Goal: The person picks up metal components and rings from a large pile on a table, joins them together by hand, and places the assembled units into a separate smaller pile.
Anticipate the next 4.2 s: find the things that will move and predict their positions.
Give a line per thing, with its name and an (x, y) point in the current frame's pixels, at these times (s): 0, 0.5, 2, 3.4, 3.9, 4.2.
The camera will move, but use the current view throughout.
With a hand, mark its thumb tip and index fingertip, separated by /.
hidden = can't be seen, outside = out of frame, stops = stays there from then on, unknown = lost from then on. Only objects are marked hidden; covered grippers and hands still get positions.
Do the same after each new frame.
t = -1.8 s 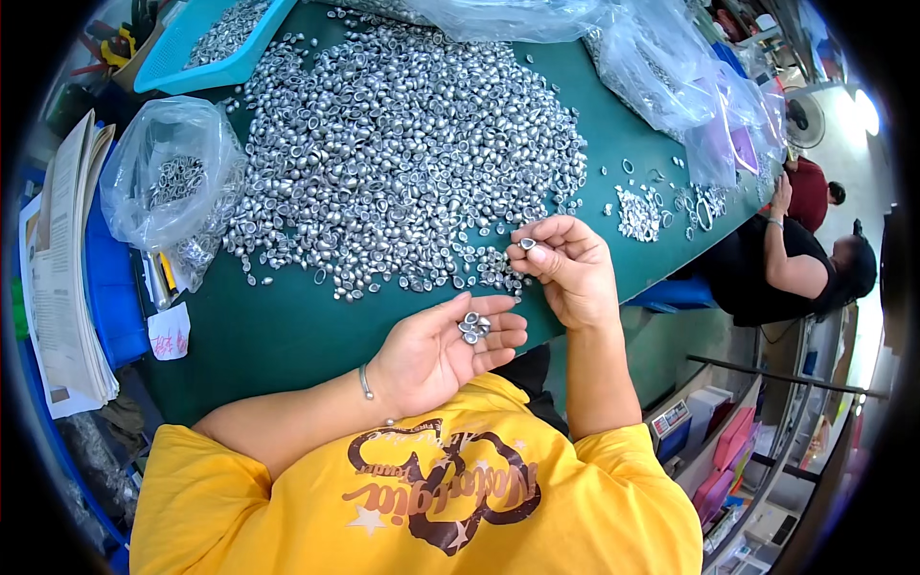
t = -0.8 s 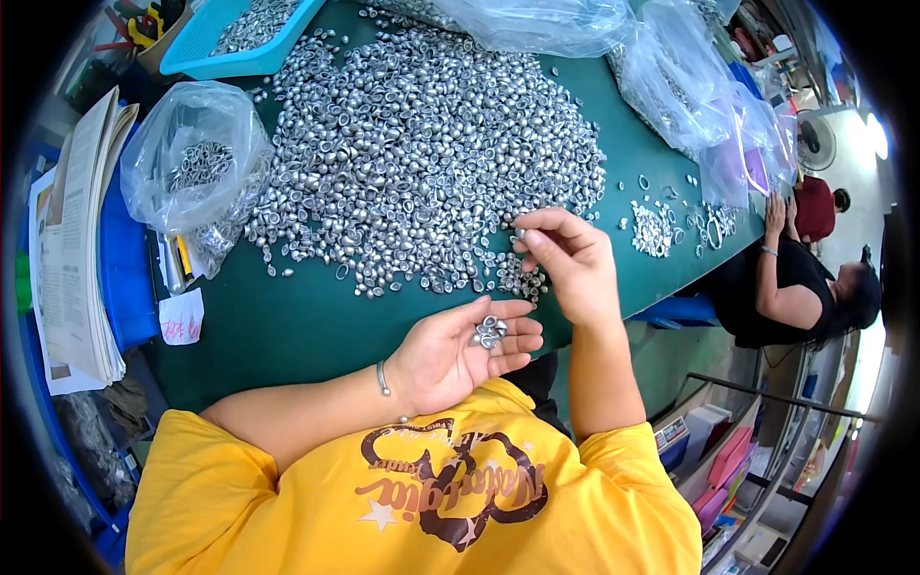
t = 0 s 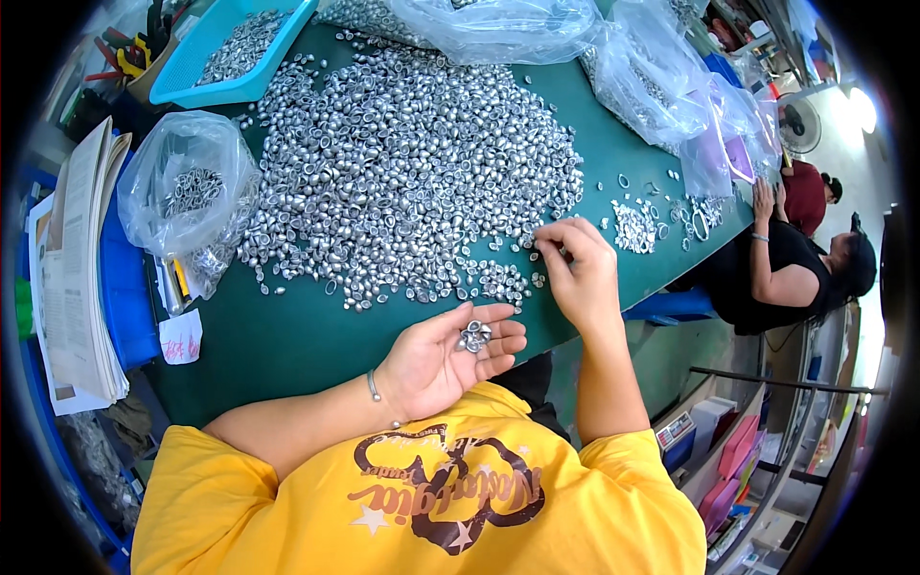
right hand: (544, 243)/(544, 235) (535, 235)/(526, 224) (551, 247)/(545, 233) (486, 195)/(462, 184) (486, 230)/(485, 216) (504, 234)/(497, 219)

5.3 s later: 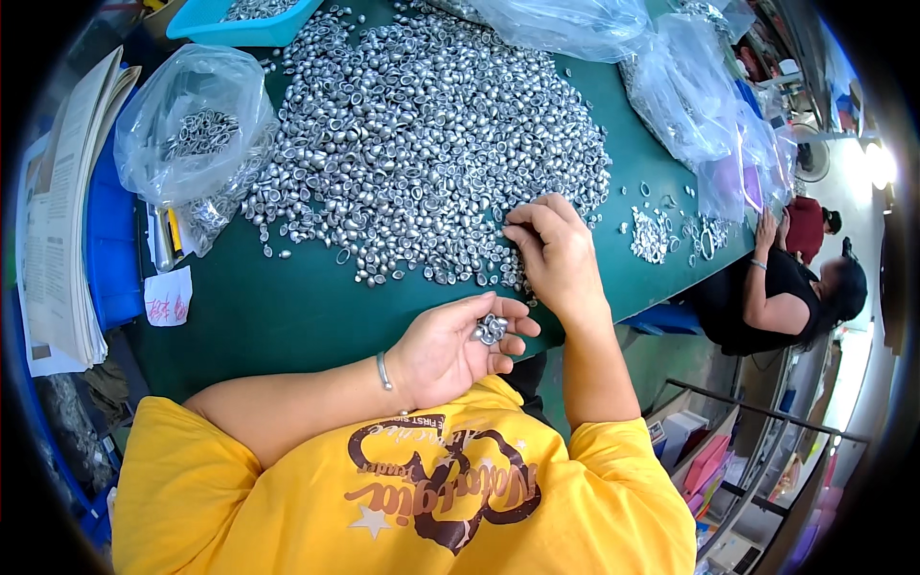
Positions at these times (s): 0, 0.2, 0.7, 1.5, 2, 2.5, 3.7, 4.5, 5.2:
right hand: (519, 227)/(520, 220) (530, 227)/(529, 220) (519, 223)/(520, 214) (522, 212)/(522, 205) (554, 245)/(568, 231) (536, 223)/(540, 217) (579, 226)/(574, 214) (553, 251)/(559, 236) (531, 257)/(554, 242)

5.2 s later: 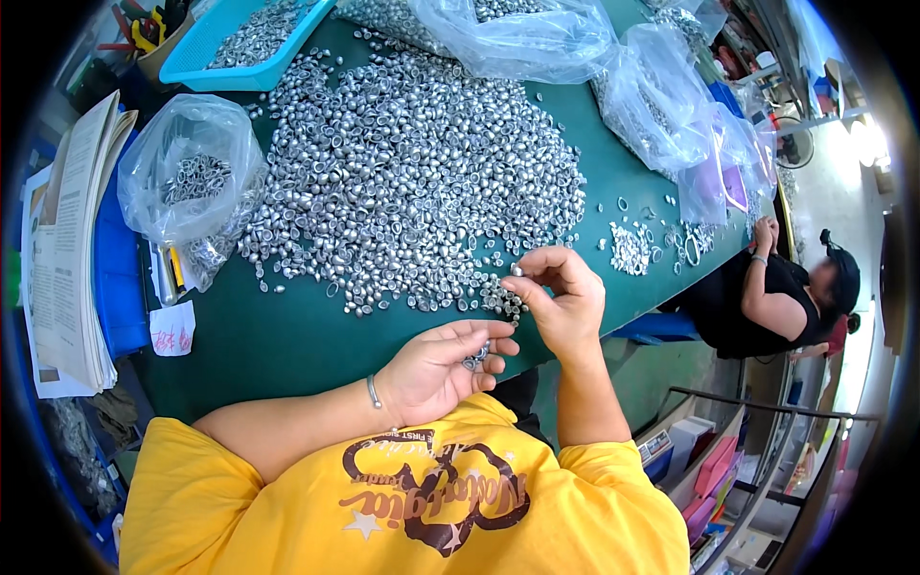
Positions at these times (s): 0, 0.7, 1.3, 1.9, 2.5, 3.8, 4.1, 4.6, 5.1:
small silver oval shell: (516, 270) (513, 288) (490, 326) hidden hidden hidden hidden hidden hidden
left hand: (479, 325)/(507, 329) (483, 326)/(498, 332) (477, 321)/(482, 327) (474, 323)/(482, 329) (268, 44)/(295, 39) (512, 344)/(532, 346) (504, 340)/(525, 349) (499, 334)/(509, 332) (507, 289)/(514, 286)
right hand: (507, 280)/(528, 264) (513, 290)/(525, 282) (499, 327)/(517, 301) (496, 329)/(496, 324) (544, 294)/(544, 291) (552, 302)/(570, 283) (578, 305)/(581, 287) (539, 305)/(544, 298) (543, 290)/(541, 290)

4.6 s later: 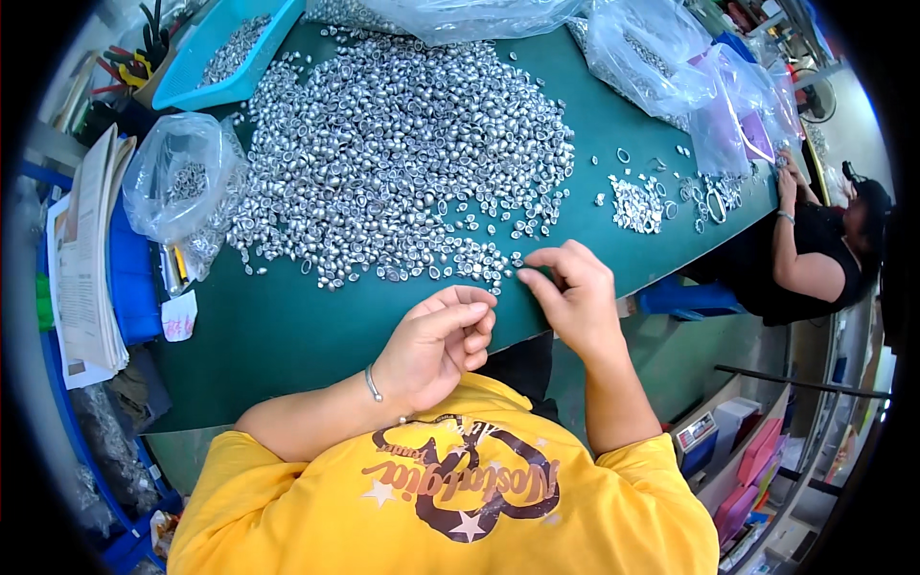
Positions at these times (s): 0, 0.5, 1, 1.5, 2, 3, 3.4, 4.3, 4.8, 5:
left hand: (477, 303)/(488, 300) (487, 254)/(494, 250) (499, 258)/(499, 252) (486, 236)/(482, 231) (475, 221)/(487, 206) (485, 210)/(487, 203) (502, 200)/(501, 191) (487, 211)/(481, 205) (486, 226)/(484, 223) (476, 190)/(480, 189)
right hand: (531, 272)/(535, 263) (532, 254)/(532, 254) (523, 261)/(522, 252) (524, 261)/(525, 254) (550, 235)/(545, 237) (541, 245)/(545, 240) (569, 246)/(569, 239) (589, 221)/(581, 224) (594, 211)/(590, 208) (562, 224)/(561, 219)

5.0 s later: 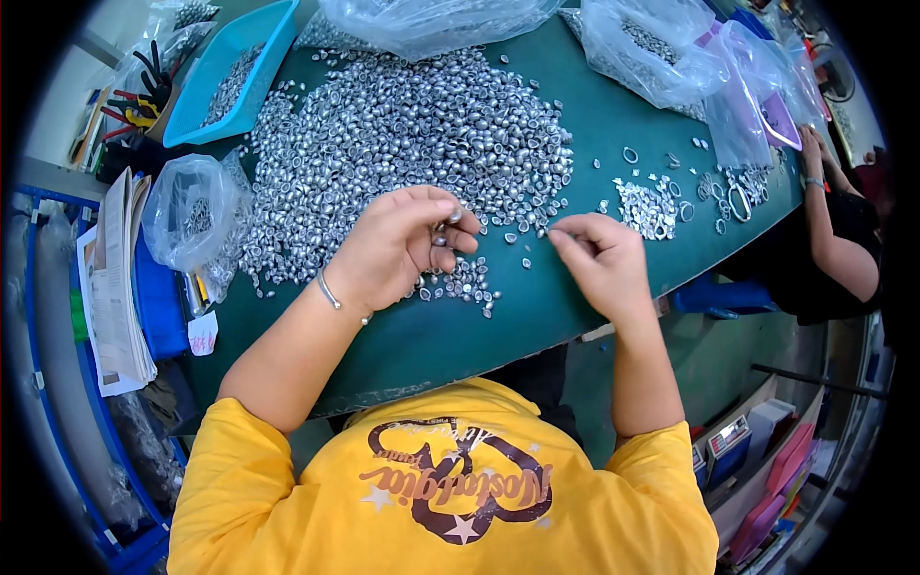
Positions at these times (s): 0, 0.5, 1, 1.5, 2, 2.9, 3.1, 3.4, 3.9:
left hand: (459, 211)/(464, 209) (524, 232)/(530, 227) (457, 177)/(467, 183) (474, 234)/(476, 224) (415, 217)/(423, 220) (371, 228)/(382, 222) (428, 244)/(427, 238) (455, 242)/(457, 240) (452, 234)/(450, 235)
right hand: (561, 236)/(561, 231) (571, 236)/(569, 229) (588, 216)/(583, 212) (583, 210)/(579, 213) (509, 219)/(511, 215) (511, 199)/(510, 201) (507, 200)/(504, 204) (492, 207)/(493, 203) (491, 210)/(486, 204)

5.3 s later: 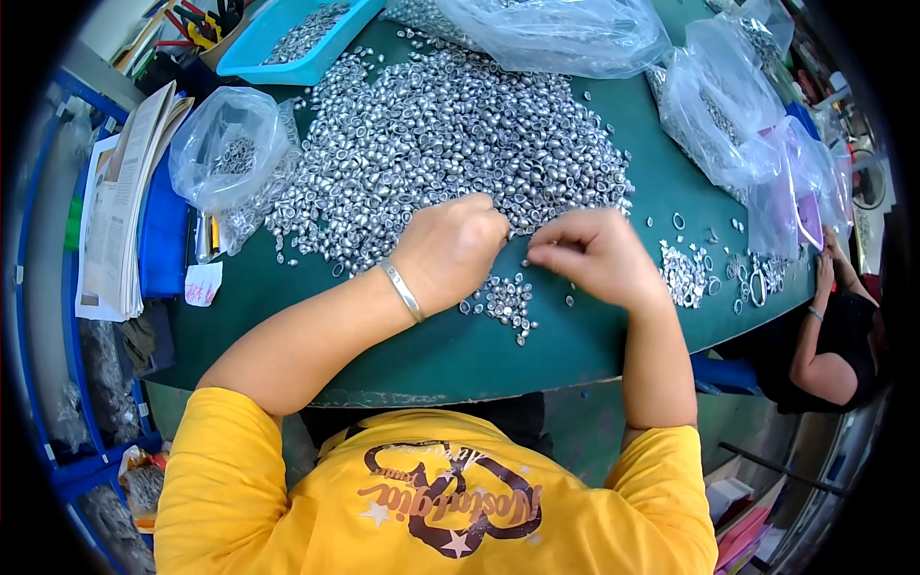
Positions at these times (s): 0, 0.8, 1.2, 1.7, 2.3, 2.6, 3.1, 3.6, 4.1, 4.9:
left hand: (496, 242)/(496, 235) (488, 267)/(483, 262) (473, 225)/(474, 229) (455, 212)/(468, 207) (483, 273)/(481, 269) (484, 232)/(485, 242) (496, 282)/(491, 282) (481, 271)/(482, 266) (484, 249)/(494, 250) (495, 284)/(501, 280)
right hand: (545, 249)/(541, 241) (539, 231)/(540, 223) (544, 230)/(543, 226) (538, 232)/(551, 233) (554, 219)/(546, 221) (584, 228)/(570, 232) (534, 272)/(533, 267) (521, 278)/(520, 269) (562, 276)/(558, 275) (543, 292)/(539, 284)

